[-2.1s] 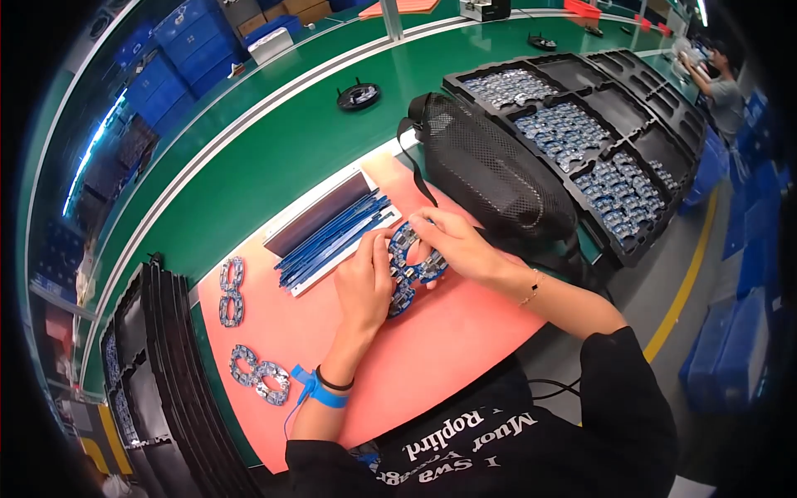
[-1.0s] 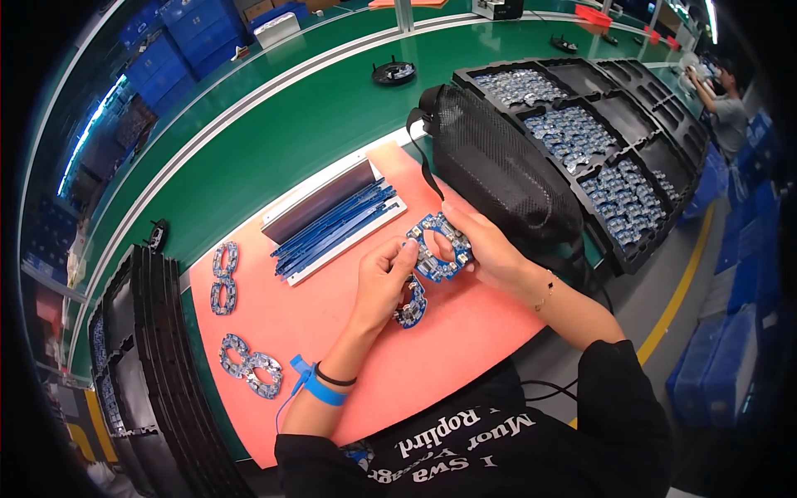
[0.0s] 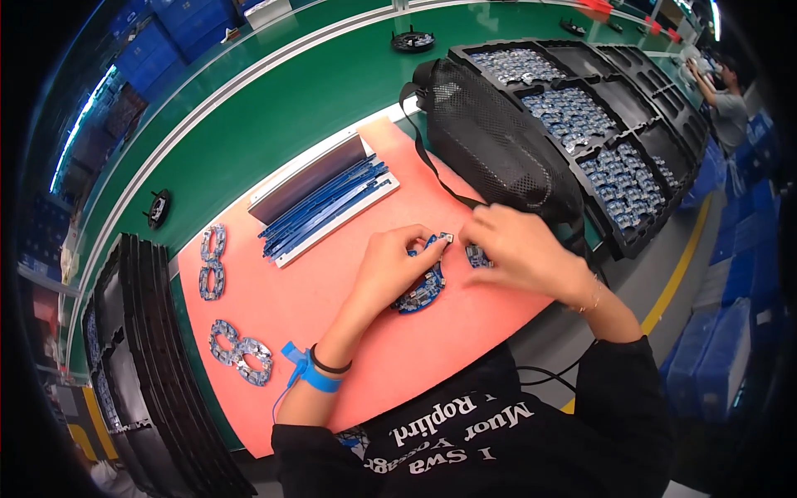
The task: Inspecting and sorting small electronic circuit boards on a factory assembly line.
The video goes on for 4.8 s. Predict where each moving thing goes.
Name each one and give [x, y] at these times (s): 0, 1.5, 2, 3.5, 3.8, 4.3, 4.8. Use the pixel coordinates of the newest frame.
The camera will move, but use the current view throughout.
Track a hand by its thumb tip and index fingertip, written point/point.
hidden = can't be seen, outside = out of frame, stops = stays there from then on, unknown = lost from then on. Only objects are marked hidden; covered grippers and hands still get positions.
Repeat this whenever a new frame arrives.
blue ring-shaped circuit board panel: [421, 290] [437, 314] [449, 327] [445, 316] [447, 304] [467, 230] [411, 219]
small curved blue circuit boards: [476, 254] [652, 149] [656, 140] [660, 151] [656, 143] [656, 143] hidden
left hand: [446, 245]/[437, 243] [453, 261]/[459, 252] [463, 289]/[472, 282] [448, 260]/[461, 273] [446, 250]/[461, 260] [435, 164]/[467, 178] [380, 157]/[414, 181]
right hand: [477, 266]/[477, 238] [615, 178]/[619, 177] [646, 146]/[649, 145] [657, 165]/[647, 156] [654, 150]/[646, 140] [484, 225]/[464, 212] [467, 160]/[458, 204]

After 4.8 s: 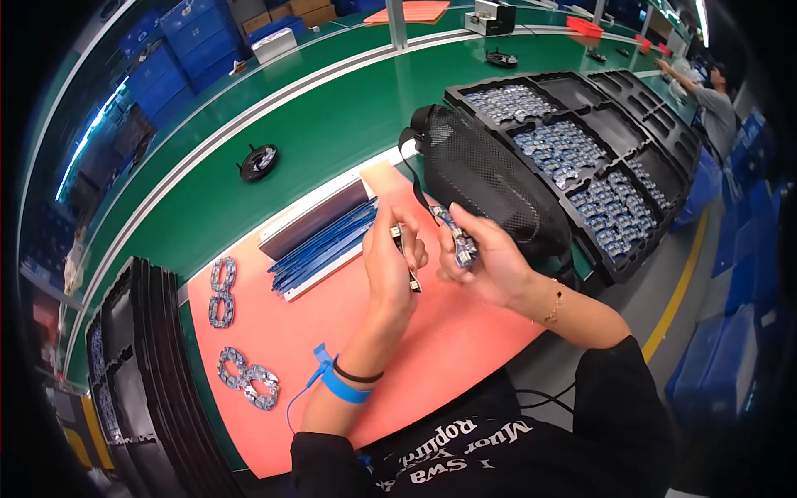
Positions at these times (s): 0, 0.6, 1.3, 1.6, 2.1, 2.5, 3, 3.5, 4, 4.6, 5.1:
blue ring-shaped circuit board panel: [406, 259] [452, 285] [422, 282] [439, 276] [440, 275] [461, 280] [677, 172] [664, 192] stops
left hand: [377, 202]/[408, 224] [440, 282]/[449, 255] [380, 314]/[381, 277] [428, 309]/[432, 275] [443, 304]/[434, 271] [414, 275]/[404, 244] [410, 286]/[405, 259] stops
right hand: [456, 204]/[448, 244] [463, 297]/[454, 280] [439, 312]/[437, 283] [460, 317]/[450, 303] [462, 305]/[453, 289] [496, 283]/[486, 273] [679, 173]/[678, 171] [671, 192]/[667, 186] [674, 199]/[666, 189] [672, 198]/[667, 193] [672, 201]/[661, 189]

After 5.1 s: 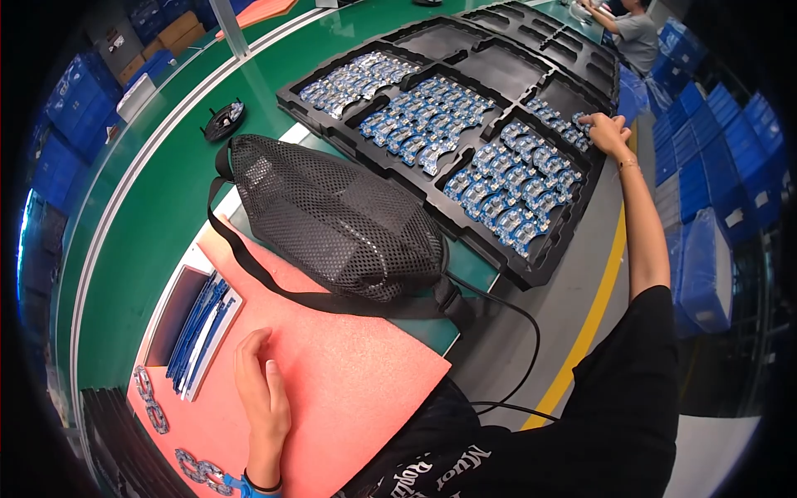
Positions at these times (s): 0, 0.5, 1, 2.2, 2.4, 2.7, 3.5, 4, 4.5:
blue ring-shaped circuit board panel: [204, 472] [204, 472] [204, 472] [204, 472] [204, 470] [219, 476] [222, 420] [248, 424] [245, 429]
left hand: [272, 362]/[266, 335] [272, 362]/[266, 335] [273, 363]/[266, 335] [220, 448]/[180, 430] [220, 454]/[180, 445] [232, 468]/[187, 454] [168, 340]/[196, 355] [219, 347]/[227, 360] [220, 351]/[227, 364]
right hand: [596, 135]/[580, 123] [601, 140]/[587, 127] [596, 138]/[582, 127] [513, 124]/[450, 100] [334, 304]/[266, 316] [285, 414]/[249, 419] [251, 423]/[258, 415] [279, 438]/[278, 423] [270, 446]/[273, 437]

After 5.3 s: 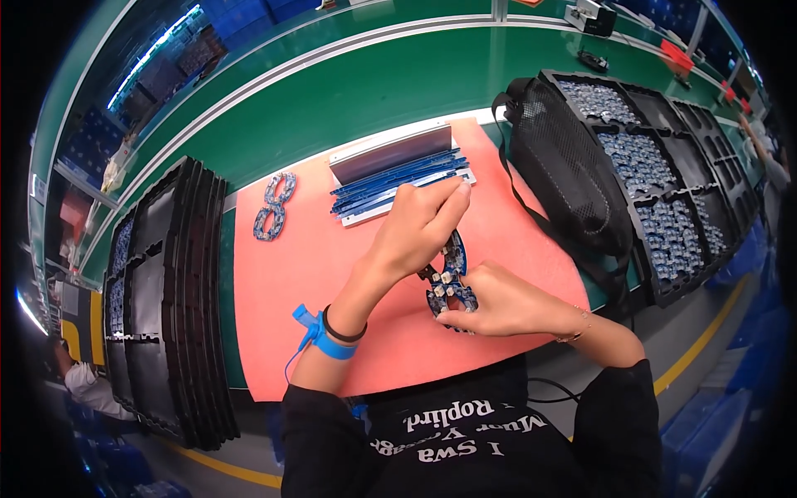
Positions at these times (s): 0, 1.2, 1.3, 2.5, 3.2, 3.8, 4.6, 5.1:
blue ring-shaped circuit board panel: [447, 276] [439, 291] [438, 291] [449, 294] [460, 284] [461, 284] [463, 291] [461, 293]
small curved blue circuit boards: hidden [500, 238] [500, 238] [502, 257] [506, 251] [580, 233] [727, 187] [720, 191]
left hand: [464, 190]/[446, 216] [482, 235]/[487, 254] [481, 236]/[486, 256] [487, 252]/[466, 274] [493, 239]/[493, 273] [502, 228]/[505, 275] [488, 244]/[487, 289] [487, 247]/[485, 289]
right hand: [447, 318]/[463, 311] [508, 187]/[506, 242] [512, 181]/[510, 241] [505, 296]/[502, 281] [518, 287]/[518, 272] [615, 250]/[618, 244] [709, 220]/[710, 222] [713, 229]/[707, 210]

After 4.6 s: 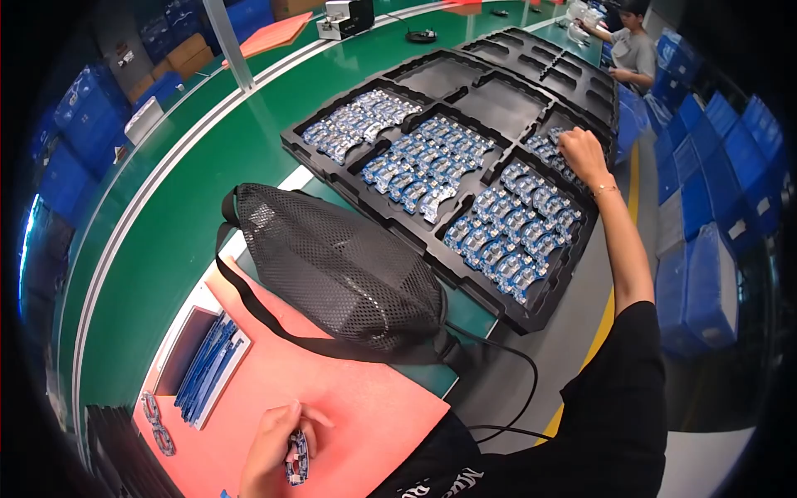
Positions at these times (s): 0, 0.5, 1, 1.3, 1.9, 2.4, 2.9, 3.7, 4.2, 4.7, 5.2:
blue ring-shaped circuit board panel: [296, 457] [296, 460] [295, 461] [296, 461] [299, 460] [301, 457] [296, 445] [297, 378] [291, 387] [255, 381] [256, 380]
small curved blue circuit boards: [559, 137] [550, 141] [550, 144] [549, 144] [543, 146] [593, 186] stops
small curved blue circuit board: hidden hidden hidden hidden hidden hidden hidden hidden hidden [275, 365] [358, 352]
left hand: [292, 401]/[326, 429] [292, 405]/[325, 431] [292, 406]/[324, 429] [293, 406]/[323, 429] [294, 405]/[320, 430] [291, 404]/[321, 423] [277, 402]/[303, 407] [243, 358]/[266, 346] [273, 353]/[284, 364] [201, 327]/[235, 366] [236, 330]/[250, 381]
right hand: [564, 146]/[566, 148] [574, 151]/[556, 135] [580, 157]/[562, 144] [582, 159]/[565, 146] [572, 153]/[553, 140] [570, 154]/[554, 138] [555, 155]/[535, 141] [305, 417]/[286, 359] [288, 399]/[298, 377] [249, 391]/[257, 406] [356, 390]/[349, 383]

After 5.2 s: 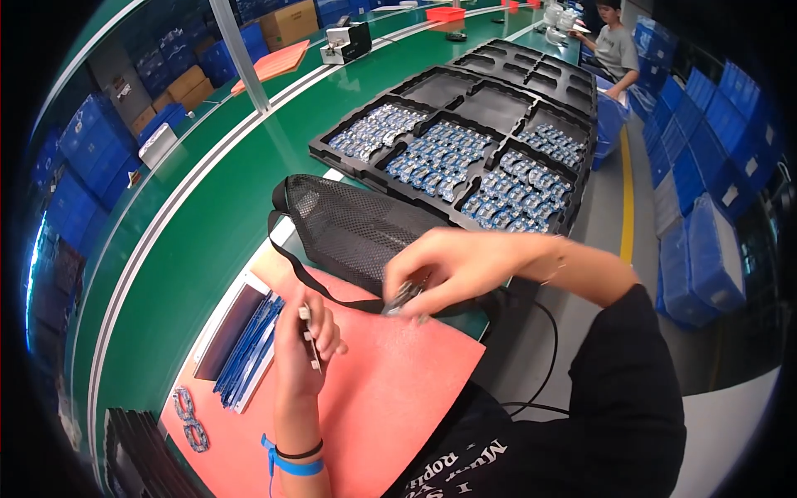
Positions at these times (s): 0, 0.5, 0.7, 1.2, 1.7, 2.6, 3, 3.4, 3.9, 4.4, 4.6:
blue ring-shaped circuit board panel: [309, 336] [387, 371] [385, 376] [385, 379] [385, 382] [398, 340] [522, 112] [570, 140] [567, 136] hidden hidden
small curved blue circuit board: [402, 298] [535, 109] [529, 111] [532, 126] [532, 127] [532, 126] [532, 126] [532, 126] [532, 126] hidden hidden
left hand: [295, 285]/[306, 332] [387, 332]/[385, 370] [381, 338]/[384, 378] [389, 338]/[378, 382] [387, 344]/[385, 379] [384, 316]/[394, 299] [416, 340]/[428, 330] [430, 359]/[443, 357] [433, 356]/[445, 351] [350, 362]/[357, 351] [264, 362]/[262, 349]
right hand: [410, 310]/[403, 310] [540, 121]/[536, 118] [534, 120]/[530, 118] [547, 129]/[531, 118] [549, 134]/[530, 119] [438, 370]/[437, 360] [540, 134]/[538, 129] [575, 137]/[577, 138] [576, 133]/[568, 126] [408, 199]/[404, 187] [423, 198]/[410, 187]

